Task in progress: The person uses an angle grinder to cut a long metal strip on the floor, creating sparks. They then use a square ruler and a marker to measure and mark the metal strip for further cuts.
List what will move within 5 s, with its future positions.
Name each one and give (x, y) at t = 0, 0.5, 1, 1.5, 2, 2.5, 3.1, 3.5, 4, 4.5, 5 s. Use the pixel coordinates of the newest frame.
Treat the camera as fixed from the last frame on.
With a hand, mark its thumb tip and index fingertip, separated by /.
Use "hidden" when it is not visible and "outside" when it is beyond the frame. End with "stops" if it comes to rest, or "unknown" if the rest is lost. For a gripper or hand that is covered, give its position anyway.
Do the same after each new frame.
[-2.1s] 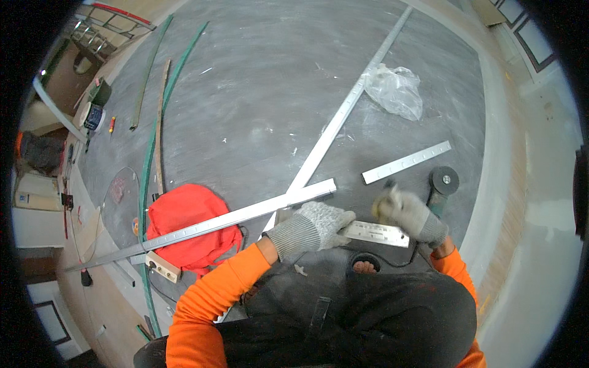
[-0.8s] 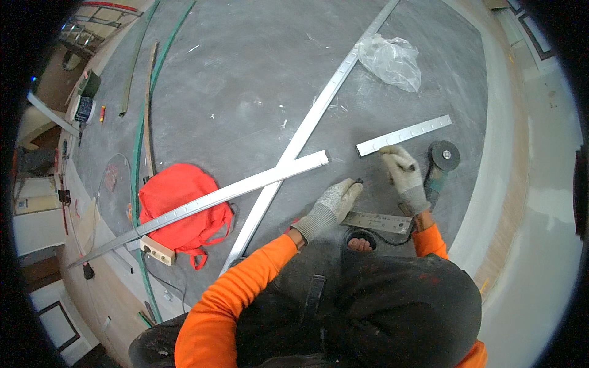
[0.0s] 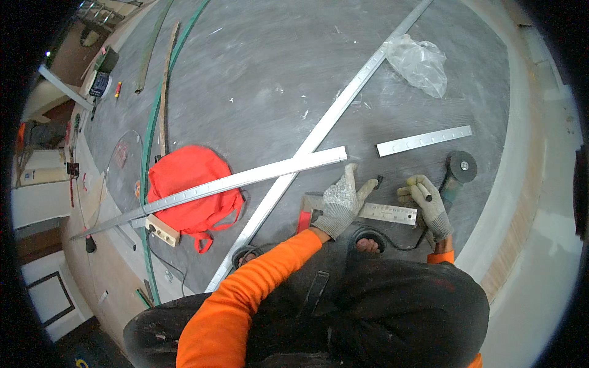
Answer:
steel try square with red handle: (368, 211) (331, 143) (334, 159) (334, 135) (333, 145) (332, 139) (331, 140) (332, 140) (335, 137) (361, 110) (353, 169)
white marker pen: (423, 190) (360, 154) (350, 142) (374, 154) (375, 181) (375, 160) (373, 162) (376, 163) (370, 172) (407, 147) (391, 115)
long silver metal strip: (212, 188) (212, 188) (209, 194) (213, 193) (213, 193) (220, 190) (227, 189) (231, 186) (232, 187) (227, 188) (227, 189)
left hand: (373, 180)/(354, 167) (319, 113)/(309, 133) (335, 135)/(312, 144) (320, 108)/(313, 141) (327, 125)/(324, 138) (339, 158)/(330, 157) (332, 168)/(329, 158) (335, 171)/(333, 157) (335, 168)/(329, 161) (331, 141)/(324, 155) (326, 134)/(329, 147)
right hand: (417, 182)/(410, 179) (347, 161)/(357, 141) (344, 167)/(344, 151) (350, 167)/(355, 146) (356, 181)/(362, 171) (359, 161)/(363, 151) (358, 168)/(360, 153) (359, 170)/(360, 156) (355, 187)/(356, 164) (384, 157)/(388, 140) (374, 119)/(370, 115)

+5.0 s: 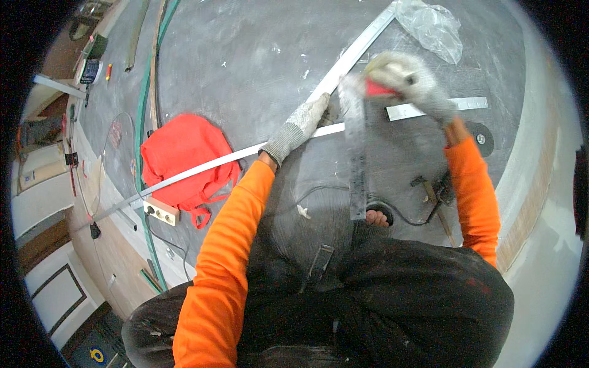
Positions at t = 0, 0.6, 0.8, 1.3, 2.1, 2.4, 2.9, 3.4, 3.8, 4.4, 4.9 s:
steel try square with red handle: (355, 133) (337, 153) (337, 154) (341, 157) (341, 154) (343, 157) stops
white marker pen: (399, 74) (361, 94) (361, 94) (362, 97) (379, 140) (394, 133) (379, 139) (369, 140) (366, 138) (368, 139) (389, 131)
long silver metal strip: (216, 162) (206, 168) (207, 167) (210, 166) (208, 167) (211, 166) (215, 165) stops
left hand: (324, 96)/(329, 110) (340, 112)/(339, 114) (343, 118)/(338, 110) (339, 128)/(337, 108) stops
right hand: (380, 77)/(374, 73) (346, 104)/(347, 97) (347, 103)/(349, 96) (348, 107)/(348, 103) (366, 135)/(369, 122) (381, 127)/(384, 109) (366, 134)/(367, 127) (358, 138)/(359, 128) (356, 137)/(356, 126) (355, 137)/(356, 130) (374, 124)/(376, 112)

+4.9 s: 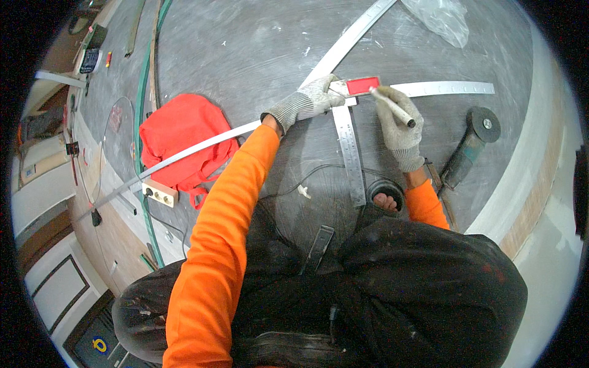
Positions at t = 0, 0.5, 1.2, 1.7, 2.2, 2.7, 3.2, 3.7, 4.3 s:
steel try square with red handle: (347, 138) (346, 135) (465, 88) (387, 79) (366, 99) (338, 122) (342, 125) (349, 121) (415, 125)
white marker pen: (393, 108) (373, 71) (483, 106) (465, 95) (439, 70) (380, 65) (378, 67) (398, 72) (441, 153)
left hand: (343, 102)/(337, 88) (348, 98)/(339, 87) (342, 111)/(337, 98) (335, 114)/(335, 88) (339, 114)/(340, 112) (330, 86)/(334, 88) (325, 83)/(330, 90) (325, 81)/(332, 97) (317, 73)/(331, 97)
right hand: (378, 100)/(380, 89) (356, 73)/(354, 69) (476, 89)/(470, 81) (452, 81)/(450, 73) (423, 64)/(417, 57) (363, 65)/(357, 63) (361, 69)/(355, 67) (385, 76)/(378, 71) (419, 143)/(426, 137)

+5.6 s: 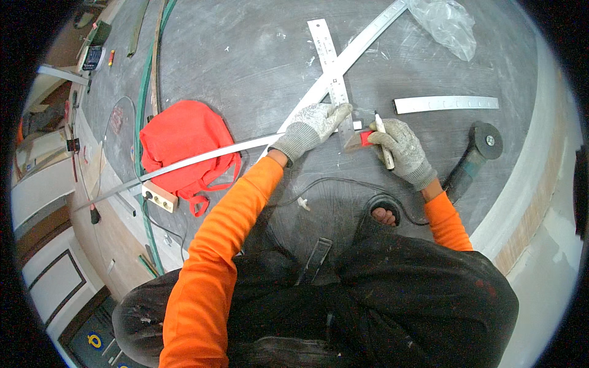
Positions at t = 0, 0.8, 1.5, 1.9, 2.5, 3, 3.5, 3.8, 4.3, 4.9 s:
steel try square with red handle: (338, 92) (337, 93) (339, 93) (339, 91) (340, 93) (340, 93) (342, 95) (380, 84) (348, 95) (338, 99)
white marker pen: (384, 142) (384, 142) (389, 112) (378, 116) (375, 117) (388, 113) (377, 144) (402, 138) (383, 144) (374, 149)
left hand: (348, 112)/(340, 116) (346, 121)/(341, 118) (347, 119)/(344, 117) (349, 119)/(346, 117) (347, 119)/(343, 118) (348, 120)/(345, 118) (348, 120)/(339, 118) (337, 140)/(328, 124) (332, 112)/(331, 107) (346, 116)/(333, 121)
right hand: (378, 149)/(372, 139) (375, 151)/(371, 137) (370, 118)/(367, 112) (363, 123)/(361, 120) (361, 125)/(358, 119) (368, 116)/(364, 105) (371, 153)/(365, 137) (386, 143)/(388, 128) (377, 150)/(369, 137) (371, 155)/(361, 142)

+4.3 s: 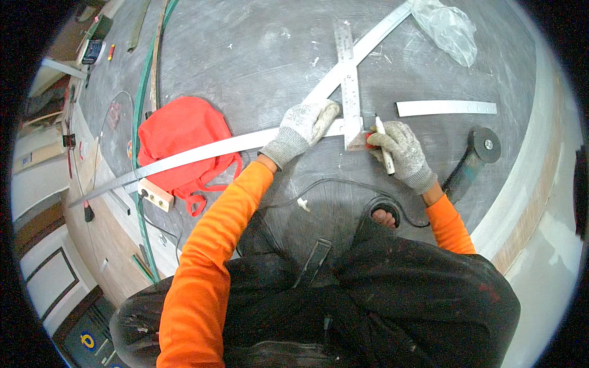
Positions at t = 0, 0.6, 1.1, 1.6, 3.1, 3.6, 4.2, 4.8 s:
steel try square with red handle: (351, 97) (341, 100) (343, 103) (341, 104) (340, 100) (340, 100) (359, 101) (435, 73)
white marker pen: (385, 146) (375, 151) (380, 150) (380, 145) (370, 113) (384, 105) (377, 152) (443, 136)
left hand: (335, 113)/(333, 108) (348, 118)/(335, 122) (351, 114)/(334, 125) (349, 115)/(333, 126) (349, 119)/(338, 123) (348, 121)/(337, 124) (338, 146)/(338, 120) (338, 139)/(340, 115)
right hand: (378, 152)/(371, 138) (372, 157)/(362, 144) (374, 158)/(367, 145) (371, 155)/(367, 138) (358, 126)/(361, 121) (369, 104)/(366, 90) (370, 161)/(370, 151) (429, 126)/(435, 126)

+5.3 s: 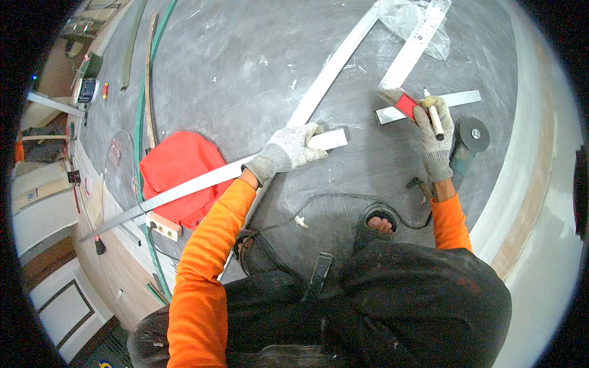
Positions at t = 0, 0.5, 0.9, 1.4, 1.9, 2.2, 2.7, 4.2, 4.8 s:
steel try square with red handle: (407, 58) (407, 64) (405, 62) (389, 65) (354, 68) (375, 139) (353, 185) (325, 200) hidden
white marker pen: (433, 115) (434, 120) (431, 119) (424, 123) (397, 136) (448, 137) (431, 142) (170, 181) (230, 154)
long silver metal strip: (212, 178) (208, 180) (207, 177) (203, 180) (209, 175) (209, 175) (209, 175) (209, 175) (154, 202)
left hand: (324, 155)/(319, 135) (323, 155)/(311, 137) (320, 143)/(315, 132) (324, 149)/(316, 129) (339, 99)/(350, 105) (354, 140)/(353, 153) (340, 178)/(332, 177) (172, 211)/(175, 188) (239, 174)/(237, 165)
right hand: (417, 108)/(422, 104) (418, 112)/(421, 109) (415, 112)/(419, 109) (407, 115)/(411, 112) (382, 130)/(384, 125) (438, 125)/(433, 118) (419, 136)/(418, 120) (376, 118)/(350, 104) (289, 144)/(280, 138)

